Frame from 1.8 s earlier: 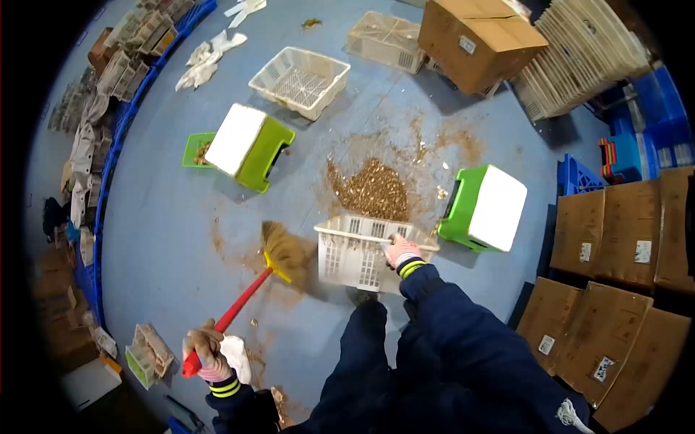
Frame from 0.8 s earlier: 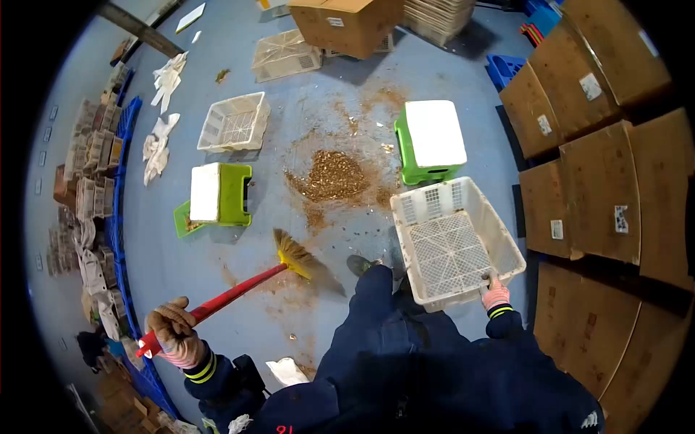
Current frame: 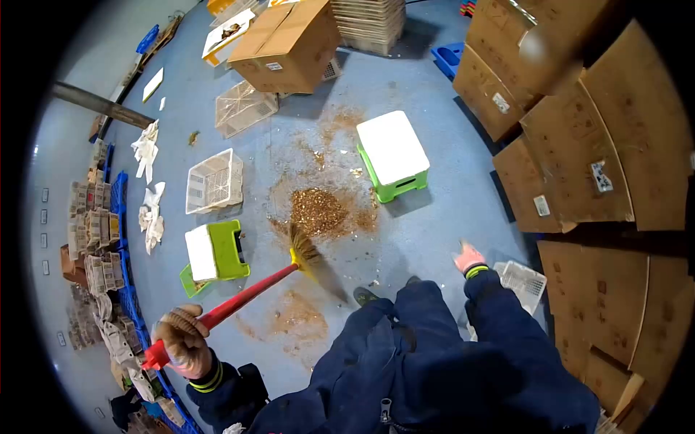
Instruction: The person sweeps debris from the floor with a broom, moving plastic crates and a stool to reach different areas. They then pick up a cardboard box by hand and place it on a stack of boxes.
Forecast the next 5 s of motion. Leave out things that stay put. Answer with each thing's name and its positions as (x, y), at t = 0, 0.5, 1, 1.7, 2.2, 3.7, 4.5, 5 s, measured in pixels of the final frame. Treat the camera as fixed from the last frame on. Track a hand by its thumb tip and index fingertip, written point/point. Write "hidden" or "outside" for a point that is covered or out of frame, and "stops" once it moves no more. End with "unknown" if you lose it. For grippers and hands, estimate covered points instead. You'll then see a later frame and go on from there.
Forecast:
red-handled straw broom: (256, 290) (300, 203) (334, 171) (379, 103) (265, 237) (308, 172) (307, 11) outside
green stool with white top: (392, 155) (394, 159) (426, 152) (500, 218) stops
pile of brown debris: (318, 212) (318, 212) (318, 212) (318, 212) (298, 223) (279, 232) stops
left hand: (161, 332)/(191, 346) (198, 218)/(215, 246) (231, 132)/(239, 164) (309, 121)/(315, 137) (229, 269)/(233, 277) (258, 217)/(255, 208) (233, 1)/(238, 7) outside
right hand: (453, 254)/(463, 242) (414, 168)/(404, 174) (460, 134)/(450, 135) (388, 171)/(387, 140) (276, 250)/(274, 242) (337, 171)/(338, 164) (316, 46)/(312, 42) outside

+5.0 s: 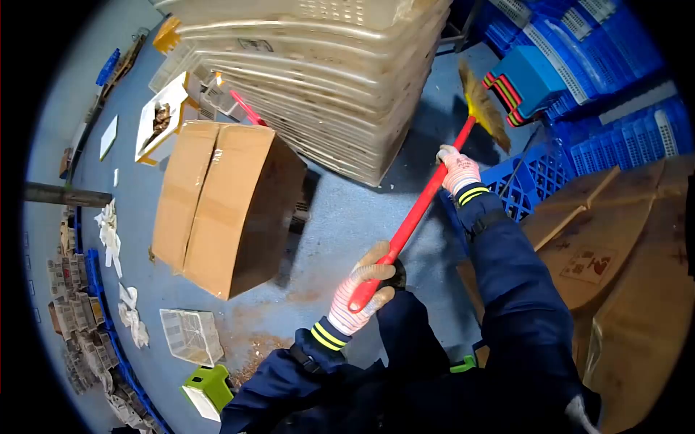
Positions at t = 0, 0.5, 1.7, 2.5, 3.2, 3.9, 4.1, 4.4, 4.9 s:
red-handled straw broom: (442, 171) (376, 217) (192, 422) outside outside outside outside outside outside
pile of brown debris: (258, 356) (258, 356) (258, 356) (258, 356) outside outside outside outside outside
left hand: (391, 294)/(391, 273) (347, 291)/(344, 288) outside outside outside outside outside outside outside
right hand: (441, 172)/(439, 161) (380, 234)/(377, 225) (211, 411)/(208, 409) (234, 433)/(231, 431) outside outside outside outside outside

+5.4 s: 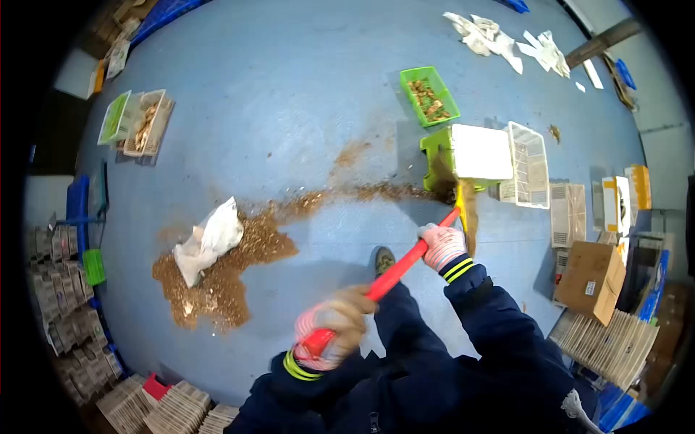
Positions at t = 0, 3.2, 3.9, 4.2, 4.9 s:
red-handled straw broom: (424, 245) (112, 312) (104, 222) (82, 241) (88, 222)
pile of brown debris: (226, 271) (161, 292) (169, 283) stops
left hand: (368, 340)/(355, 332) (93, 358)/(90, 359) (78, 240)/(75, 242) (45, 262)/(43, 262) (72, 234)/(72, 234)
right hand: (423, 244)/(424, 240) (131, 316)/(129, 311) (131, 233)/(133, 230) (92, 258)/(93, 255) (123, 220)/(123, 217)

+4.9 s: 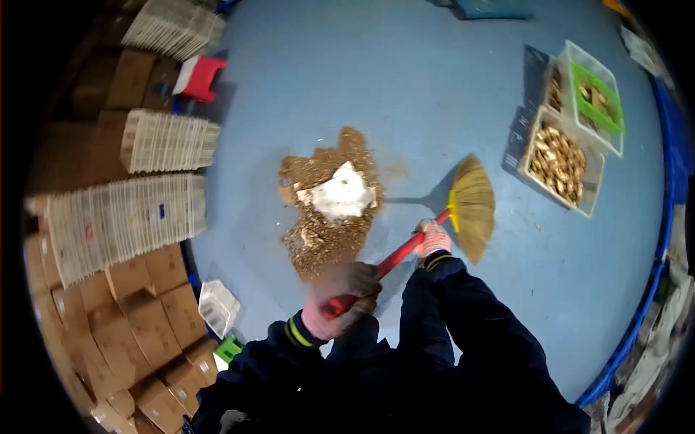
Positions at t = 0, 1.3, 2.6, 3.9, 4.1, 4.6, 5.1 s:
red-handled straw broom: (415, 241) (200, 335) (200, 365) stops
left hand: (369, 302)/(370, 299) (211, 423)/(211, 419) outside outside outside outside outside
right hand: (416, 237)/(421, 232) (190, 361)/(187, 356) (223, 399)/(223, 395) outside outside outside outside

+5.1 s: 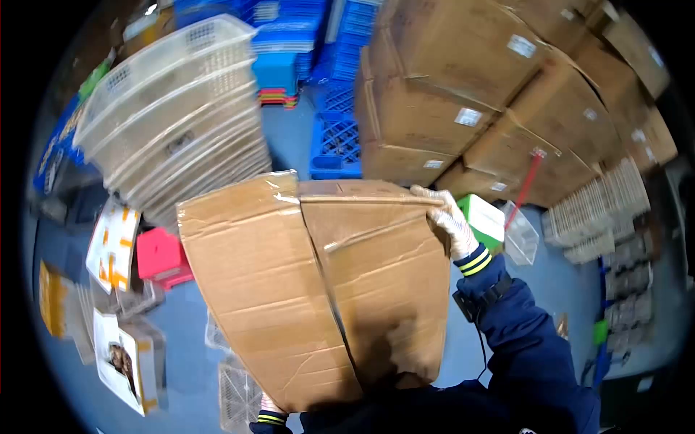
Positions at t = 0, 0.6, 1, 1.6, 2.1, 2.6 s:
large cardboard box: (324, 291) (576, 147) (615, 112) (651, 120) (629, 111) (615, 71)
left hand: (263, 375)/(282, 365) (426, 243)/(446, 234) (531, 137)/(539, 135) (648, 148)/(643, 116) (627, 147)/(616, 106) (560, 146)/(552, 135)

